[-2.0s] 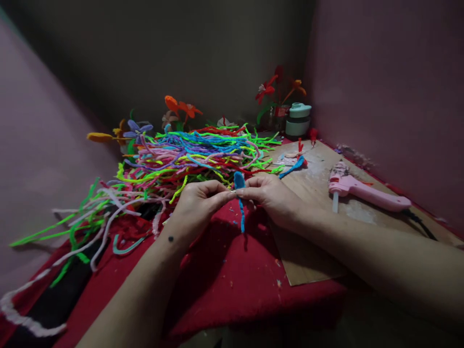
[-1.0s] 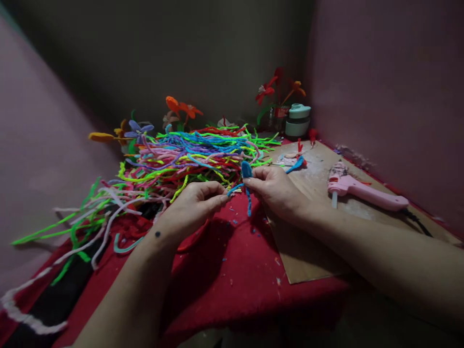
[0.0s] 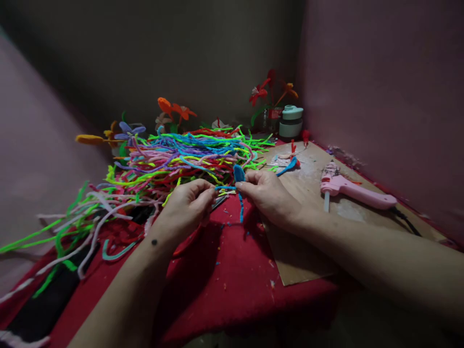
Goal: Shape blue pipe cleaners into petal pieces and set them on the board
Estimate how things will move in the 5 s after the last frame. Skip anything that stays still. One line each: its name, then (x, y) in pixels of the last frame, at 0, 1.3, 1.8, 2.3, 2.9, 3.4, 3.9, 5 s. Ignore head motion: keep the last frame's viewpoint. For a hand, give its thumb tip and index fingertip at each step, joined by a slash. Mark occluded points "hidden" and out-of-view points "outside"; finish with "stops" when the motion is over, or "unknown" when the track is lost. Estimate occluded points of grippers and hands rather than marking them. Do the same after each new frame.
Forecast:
blue pipe cleaner petal: (239, 183) (239, 184) (240, 183) (233, 185) (234, 189) (233, 188) (233, 195) (234, 185)
left hand: (219, 193)/(215, 203) (218, 196)/(219, 199) (203, 180)/(203, 189) (229, 188)/(228, 191) (235, 198)/(233, 203) (232, 196)/(230, 199) (235, 202)/(231, 208) (231, 195)/(229, 199)
right hand: (239, 186)/(247, 192) (236, 189)/(247, 196) (236, 184)/(248, 191) (232, 191)/(239, 198) (233, 185)/(242, 194) (237, 173)/(240, 188) (234, 184)/(239, 192) (233, 197)/(234, 202)

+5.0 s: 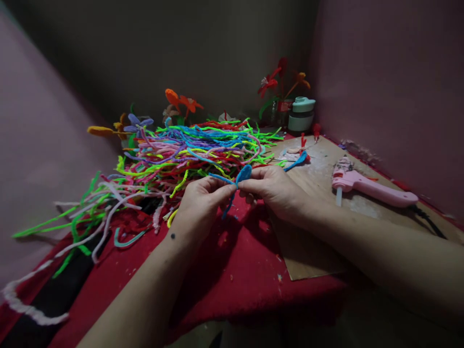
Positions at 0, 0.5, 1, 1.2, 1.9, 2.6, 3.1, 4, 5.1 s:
blue pipe cleaner petal: (242, 177) (245, 177) (239, 177) (240, 178) (244, 176) (249, 171) (252, 170) (305, 144) (297, 154)
left hand: (239, 187)/(237, 191) (239, 193)/(243, 197) (233, 192)/(237, 194) (234, 192)/(235, 197) (236, 188)/(236, 194) (232, 194)/(233, 200) (247, 197)/(245, 207) (288, 162)/(281, 171) (194, 130)/(201, 129)
right hand: (241, 189)/(242, 194) (243, 189)/(250, 194) (237, 183)/(238, 190) (240, 184)/(240, 190) (243, 189)/(251, 191) (247, 182)/(253, 188) (243, 177)/(246, 183) (226, 273)/(254, 256) (228, 264)/(250, 256)

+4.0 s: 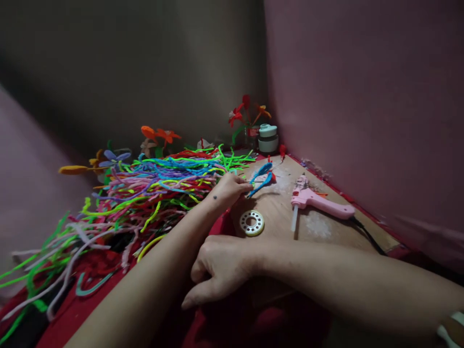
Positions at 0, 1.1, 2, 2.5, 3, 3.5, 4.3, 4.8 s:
long blue pipe cleaner: hidden hidden hidden (201, 203) (205, 209) (204, 209) (204, 207) (196, 215)
left hand: (253, 187)/(246, 196) (167, 163)/(175, 161) unknown
right hand: (183, 313)/(216, 289) (188, 302)/(213, 289) (189, 292)/(209, 285) (200, 192)/(198, 197) (215, 181)/(217, 192) (229, 169)/(226, 176) (237, 166)/(230, 170) (239, 164)/(228, 166)

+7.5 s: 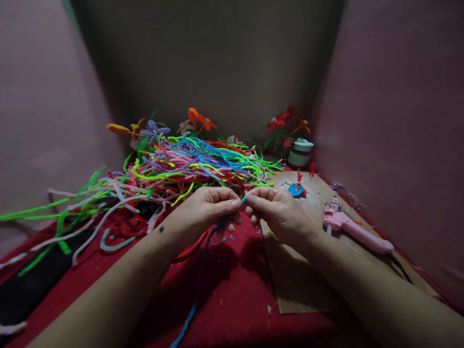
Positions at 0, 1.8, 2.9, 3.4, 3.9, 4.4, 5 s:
long blue pipe cleaner: (203, 256) (238, 276) (239, 274) (236, 276) (235, 277) (232, 279) (187, 288)
scissors with red and yellow handles: (194, 247) (192, 217) (218, 219) (218, 219) (218, 221) (207, 208) (212, 208)
left hand: (245, 203)/(242, 213) (201, 220)/(207, 214) (204, 228)/(217, 210) (207, 230)/(217, 212) (206, 233)/(217, 219) (219, 223)/(220, 215) (228, 231)/(225, 206)
right hand: (247, 197)/(247, 205) (244, 206)/(244, 206) (246, 201)/(249, 200) (246, 200)/(249, 201) (246, 201)/(248, 203) (243, 206)/(243, 207) (235, 227)/(234, 229)

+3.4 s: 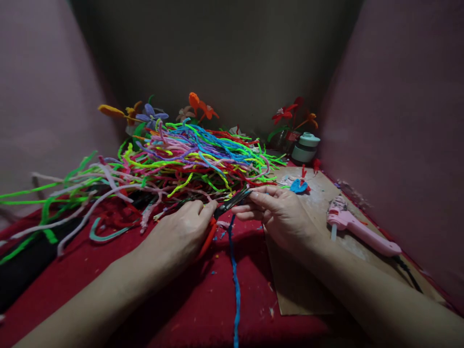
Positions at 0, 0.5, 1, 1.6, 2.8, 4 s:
long blue pipe cleaner: (236, 276) (234, 277) (231, 279) (181, 289) (181, 302) (216, 251)
scissors with red and yellow handles: (218, 213) (217, 215) (205, 201) (212, 201) (215, 207) (204, 198)
left hand: (204, 224)/(216, 206) (203, 227)/(216, 213) (218, 217)/(219, 209) (229, 227)/(225, 200) (228, 224)/(227, 203) (213, 213)/(214, 194)
right hand: (249, 194)/(252, 195) (249, 195)/(251, 198) (246, 201)/(246, 201) (237, 223)/(235, 225) (235, 228)/(238, 233) (252, 199)/(252, 196)

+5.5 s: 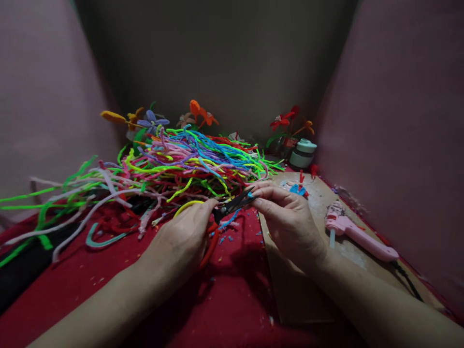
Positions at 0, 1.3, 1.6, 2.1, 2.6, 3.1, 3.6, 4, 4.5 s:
long blue pipe cleaner: (225, 225) (224, 227) (225, 227) (225, 226) (231, 198) (213, 217) (209, 211) (202, 209) (209, 210)
scissors with red and yellow handles: (219, 212) (219, 212) (220, 216) (220, 219) (202, 200) (202, 201) (194, 199) (180, 191) (194, 195)
left hand: (208, 226)/(218, 206) (207, 225)/(217, 204) (210, 228)/(219, 209) (213, 230)/(226, 217) (223, 221)/(221, 211) (227, 231)/(222, 206) (222, 221)/(214, 199) (211, 214)/(203, 188) (221, 215)/(213, 208)
right hand: (254, 202)/(254, 199) (258, 204)/(260, 199) (258, 205)/(260, 200) (258, 204)/(261, 199) (245, 218)/(246, 217) (227, 247)/(224, 252) (231, 238)/(228, 243) (236, 229)/(235, 232) (240, 221)/(239, 222)

